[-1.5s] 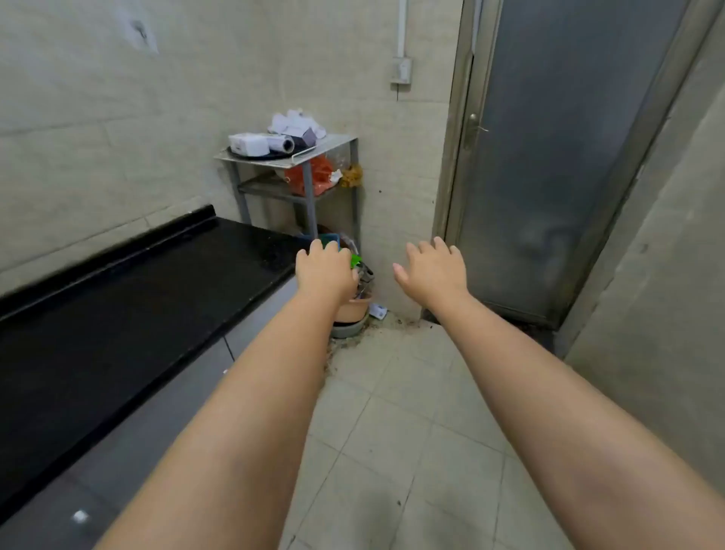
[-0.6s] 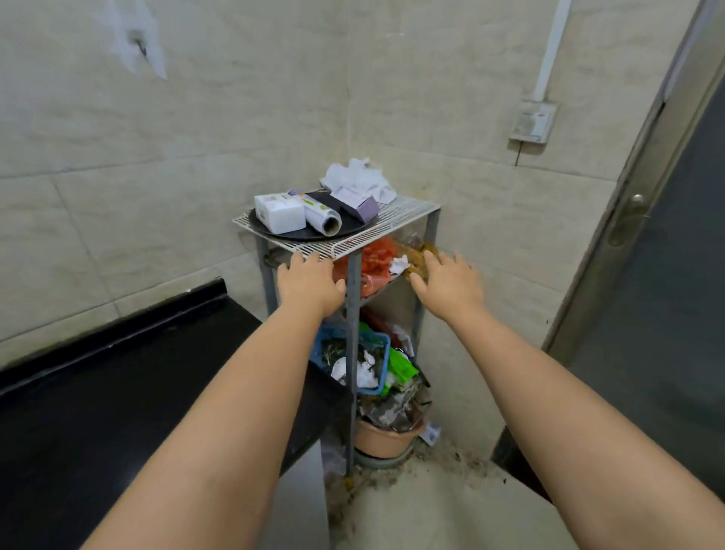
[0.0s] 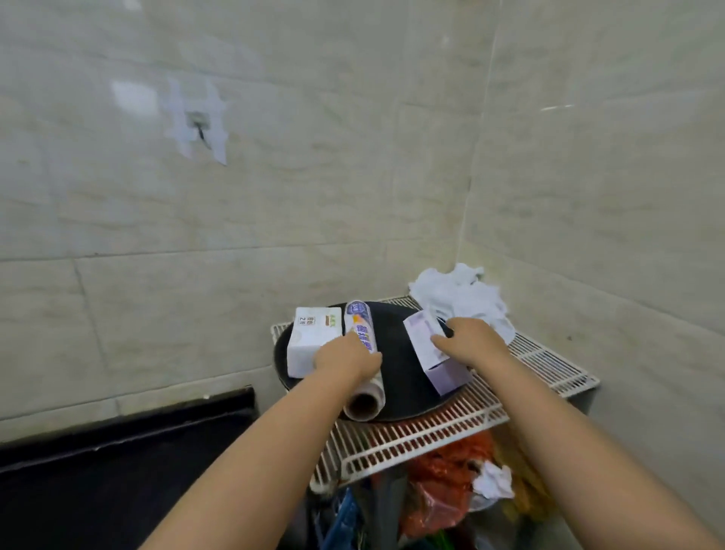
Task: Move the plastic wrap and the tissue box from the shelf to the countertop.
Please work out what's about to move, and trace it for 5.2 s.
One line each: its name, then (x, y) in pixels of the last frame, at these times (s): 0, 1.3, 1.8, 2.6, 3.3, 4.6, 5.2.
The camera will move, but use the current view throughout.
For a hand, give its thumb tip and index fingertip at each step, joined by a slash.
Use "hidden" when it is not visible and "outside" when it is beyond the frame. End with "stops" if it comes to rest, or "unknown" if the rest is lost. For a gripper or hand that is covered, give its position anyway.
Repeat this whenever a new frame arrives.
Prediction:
thick plastic wrap roll: (362, 358) outside outside outside hidden outside outside
purple and white cardboard box: (436, 352) (152, 388) outside outside outside stops
white rectangular tissue pack: (314, 338) (314, 338) (314, 338) (314, 338) (314, 338) (319, 343) (232, 335)
left hand: (377, 348)/(350, 340) (15, 499)/outside outside outside (188, 459)/(191, 425) (229, 429)/(223, 394) (55, 517)/(40, 481)
right hand: (433, 334)/(446, 332) (113, 403)/(146, 349) outside outside (274, 441)/(301, 414) (295, 332)/(320, 308) (195, 363)/(230, 304)

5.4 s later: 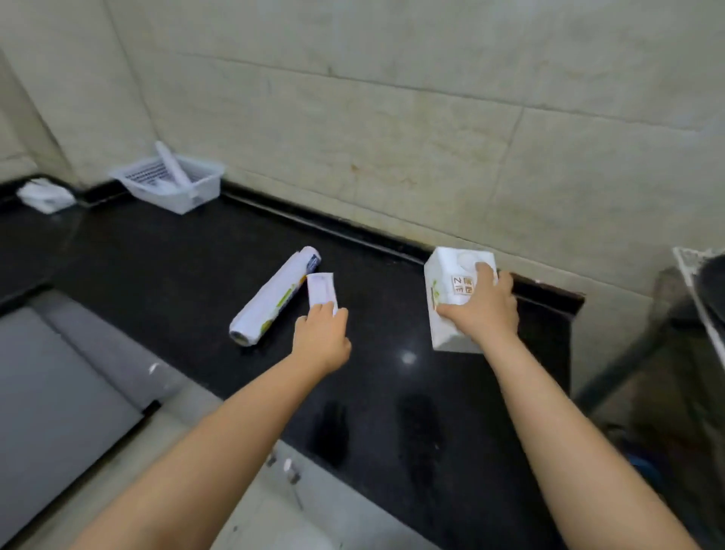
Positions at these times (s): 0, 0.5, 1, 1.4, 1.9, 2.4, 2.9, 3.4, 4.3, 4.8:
thick plastic wrap roll: (275, 296) (275, 296) (277, 284) (237, 274) (17, 241) outside outside stops
purple and white cardboard box: (322, 294) (322, 294) (315, 302) (272, 281) (102, 236) (86, 232) (99, 240) stops
white rectangular tissue pack: (459, 297) (359, 368) (365, 351) (365, 351) (365, 351) (365, 351) (365, 351) (365, 351) (302, 309) (53, 248)
left hand: (343, 335)/(338, 316) (222, 364)/(222, 340) (269, 316)/(241, 293) (220, 295)/(205, 293) outside outside (16, 249)/(11, 233) (192, 286)/(208, 272) (257, 307)/(265, 287) outside
right hand: (435, 306)/(474, 264) (327, 371)/(363, 340) (296, 310)/(324, 285) (258, 282)/(276, 259) (79, 239)/(99, 217) (64, 233)/(75, 218) (70, 227)/(85, 211) (248, 308)/(278, 298) (282, 316)/(324, 289) (37, 259)/(67, 223)

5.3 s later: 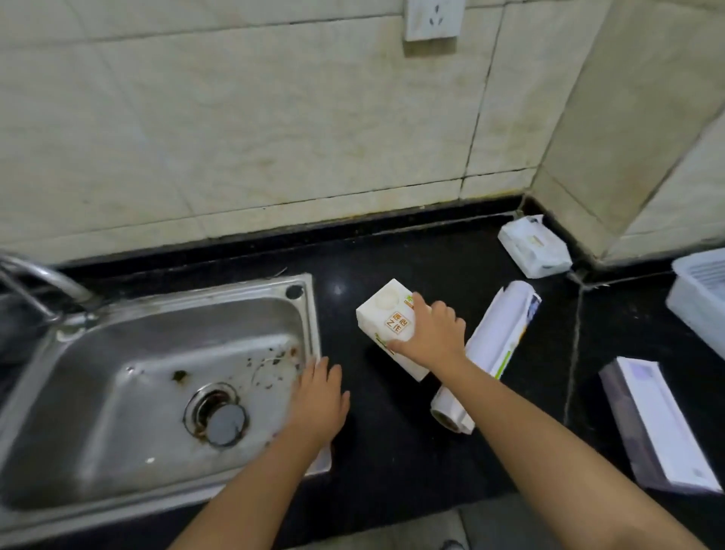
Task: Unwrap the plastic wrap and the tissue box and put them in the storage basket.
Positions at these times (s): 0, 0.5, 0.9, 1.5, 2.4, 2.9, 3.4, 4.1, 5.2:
thick plastic wrap roll: (487, 354) (481, 361) (491, 357) outside outside outside stops
printed paper wrapper: hidden (485, 364) (493, 375) (501, 379) (549, 336) stops
purple and white cardboard box: (657, 425) (657, 425) (657, 425) (657, 425) (657, 425) (657, 425) (657, 397) outside outside
left hand: (346, 385)/(335, 356) (428, 370)/(423, 375) (430, 388)/(430, 391) (543, 338)/(539, 321) outside/(697, 307) (652, 354)/(650, 342) (660, 364)/(628, 355) outside outside
right hand: (383, 341)/(415, 293) (494, 337)/(483, 332) (497, 352)/(471, 331) outside outside outside (670, 444)/(705, 417) outside outside

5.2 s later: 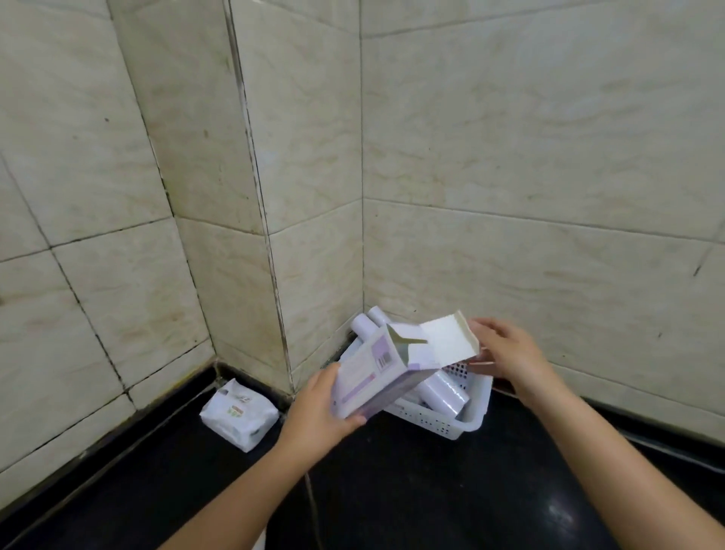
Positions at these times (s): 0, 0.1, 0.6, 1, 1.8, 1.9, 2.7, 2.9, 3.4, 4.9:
purple and white cardboard box: (383, 372) (379, 368) (361, 358) (357, 365) (369, 417) (371, 419) (376, 426) (375, 426) (372, 413) (345, 521)
clear-wrapped white packets: hidden hidden hidden (394, 362) hidden hidden hidden hidden hidden (409, 401)
left hand: (367, 410)/(348, 362) (361, 405)/(344, 361) (342, 387)/(323, 349) (330, 391)/(320, 354) (339, 427)/(347, 387) (340, 432)/(347, 390) (345, 442)/(356, 399) (342, 441)/(353, 399) (340, 434)/(352, 392) (393, 414)/(390, 394)
right hand: (470, 327)/(460, 328) (484, 311)/(483, 297) (407, 378)/(413, 370) (406, 375)/(397, 328) (396, 436)/(405, 419) (400, 442)/(404, 427) (401, 436)/(411, 441) (396, 441)/(393, 426) (400, 408)/(396, 399) (416, 403)/(409, 379)

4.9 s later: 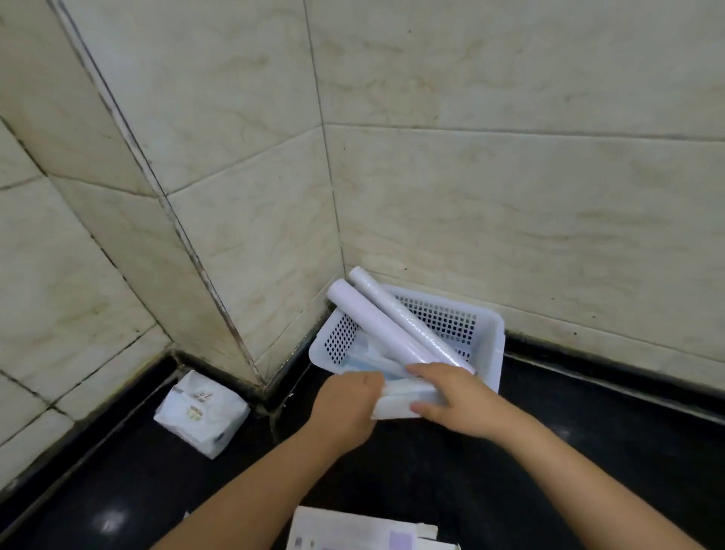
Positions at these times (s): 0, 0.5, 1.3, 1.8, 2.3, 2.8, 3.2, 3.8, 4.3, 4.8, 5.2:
thick plastic wrap roll: (391, 335) (391, 335) (391, 335) (391, 335) (391, 335) (391, 335) (391, 335) (391, 335) (394, 324) (405, 296) (404, 302)
white rectangular tissue pack: hidden hidden outside outside (34, 519) (204, 419) (202, 404) stops
crumpled soft tissue pack: (202, 413) (202, 413) (202, 413) (197, 408) (150, 482) (164, 484) (166, 470) (171, 436) stops
clear-wrapped white packets: (399, 399) (378, 362) hidden hidden hidden (377, 368) stops
left hand: (379, 415)/(374, 390) (361, 346)/(349, 332) outside outside (54, 540)/(45, 471) (188, 419)/(220, 375) (154, 447)/(107, 461) (336, 384)/(331, 366) (347, 358)/(339, 333) (364, 293)/(371, 288) (372, 302)/(347, 275)
right hand: (406, 408)/(398, 372) (384, 359)/(397, 352) (192, 545)/(191, 529) (193, 453)/(215, 412) (152, 523)/(158, 491) (282, 441)/(283, 445) (263, 430)/(263, 427) (390, 350)/(387, 343) (398, 347)/(410, 321) (414, 316)/(422, 290) (420, 318)/(424, 294)

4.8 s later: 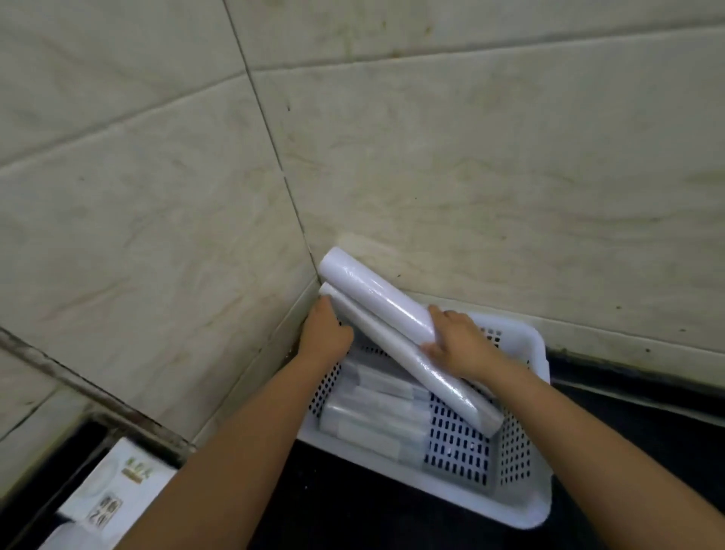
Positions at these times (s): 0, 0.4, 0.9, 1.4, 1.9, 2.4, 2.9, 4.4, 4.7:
thick plastic wrap roll: (402, 315) (402, 324) (410, 337) (415, 341) stops
thin plastic wrap roll: (410, 361) (403, 365) (387, 377) stops
clear-wrapped white packets: (374, 425) (374, 425) (374, 425) (365, 433) (368, 427) (365, 423) (454, 424) (387, 428) (394, 428)
clear-wrapped bluish packets: (383, 383) (383, 383) (383, 383) (383, 383) (383, 383) (383, 383) (392, 421) (400, 446) (395, 440)
left hand: (344, 318)/(354, 311) (357, 330)/(321, 293) (351, 365)/(330, 333) (316, 416)/(325, 398) (327, 405)/(331, 404) (328, 399)/(330, 410) (375, 430)/(394, 374) (348, 418)/(354, 413) (364, 434)/(374, 385)
right hand: (417, 343)/(425, 304) (426, 345)/(427, 309) (406, 388)/(403, 337) (369, 431)/(387, 421) (388, 450)/(374, 399) (381, 446)/(398, 444) (457, 429)/(470, 435) (412, 440)/(404, 436) (422, 441)/(417, 434)

